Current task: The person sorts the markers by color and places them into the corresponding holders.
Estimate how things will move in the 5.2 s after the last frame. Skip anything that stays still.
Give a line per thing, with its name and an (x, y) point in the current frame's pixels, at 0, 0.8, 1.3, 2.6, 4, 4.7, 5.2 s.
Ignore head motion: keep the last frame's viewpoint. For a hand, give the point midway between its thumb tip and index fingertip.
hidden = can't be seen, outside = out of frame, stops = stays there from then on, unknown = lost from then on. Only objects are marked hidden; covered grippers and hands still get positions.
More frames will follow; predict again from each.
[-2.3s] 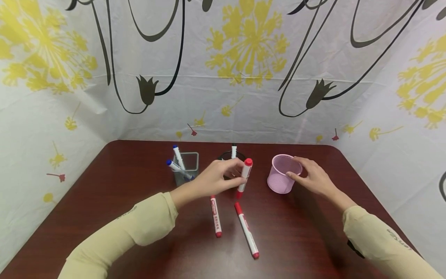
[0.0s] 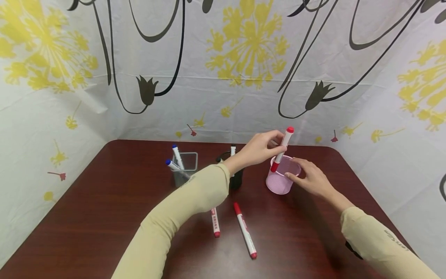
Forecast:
white marker with red cap: (282, 150) (288, 144) (288, 149) (278, 165) stops
left hand: (291, 146) (296, 141) (296, 145) (272, 193) (224, 220) (223, 219) (220, 219)

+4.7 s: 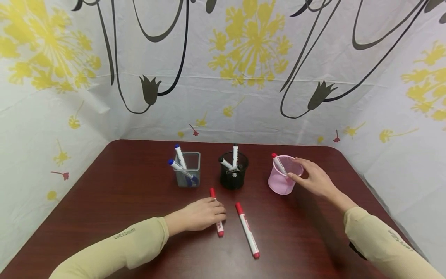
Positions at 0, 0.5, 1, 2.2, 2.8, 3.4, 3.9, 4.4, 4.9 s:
white marker with red cap: (217, 212) (216, 212) (218, 216) (244, 231) (253, 223) (261, 215) (264, 201) (269, 191) (274, 177)
left hand: (225, 219) (222, 218) (224, 220) (249, 233) (258, 224) (265, 217) (269, 201) (275, 191) (280, 176)

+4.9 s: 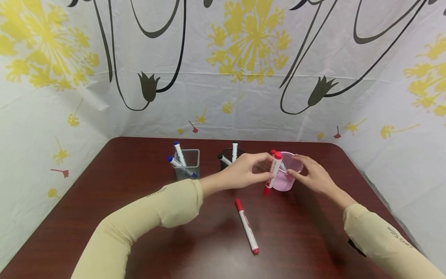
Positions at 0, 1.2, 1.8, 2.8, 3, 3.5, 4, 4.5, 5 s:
white marker with red cap: (272, 174) (279, 153) (283, 142) (289, 134) (291, 134) (288, 152) (284, 157) (280, 162) (280, 162)
left hand: (279, 173) (287, 151) (291, 140) (298, 130) (300, 130) (300, 136) (302, 151) (279, 195) (262, 218)

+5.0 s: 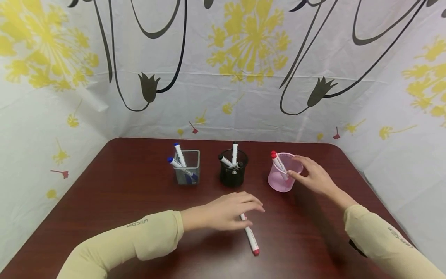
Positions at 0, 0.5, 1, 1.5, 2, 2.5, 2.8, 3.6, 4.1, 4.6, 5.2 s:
white marker with red cap: (247, 227) (247, 227) (247, 227) (248, 227) (247, 232) (249, 228) (249, 227) (256, 223) (261, 215) (265, 210) (269, 199)
left hand: (262, 218) (257, 228) (252, 229) (255, 226) (249, 228) (252, 225) (254, 227) (260, 224) (264, 218) (269, 212) (274, 202)

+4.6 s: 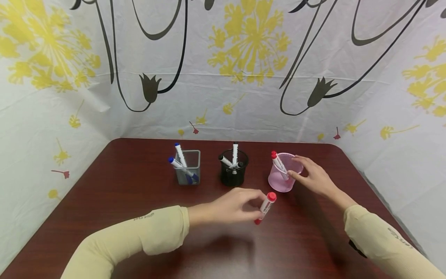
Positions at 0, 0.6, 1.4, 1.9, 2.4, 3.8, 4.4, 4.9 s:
white marker with red cap: (265, 208) (269, 197) (272, 182) (276, 176) (281, 166) (290, 150) (294, 144) (297, 144)
left hand: (269, 211) (274, 201) (277, 186) (282, 178) (286, 169) (297, 152) (300, 145) (303, 145)

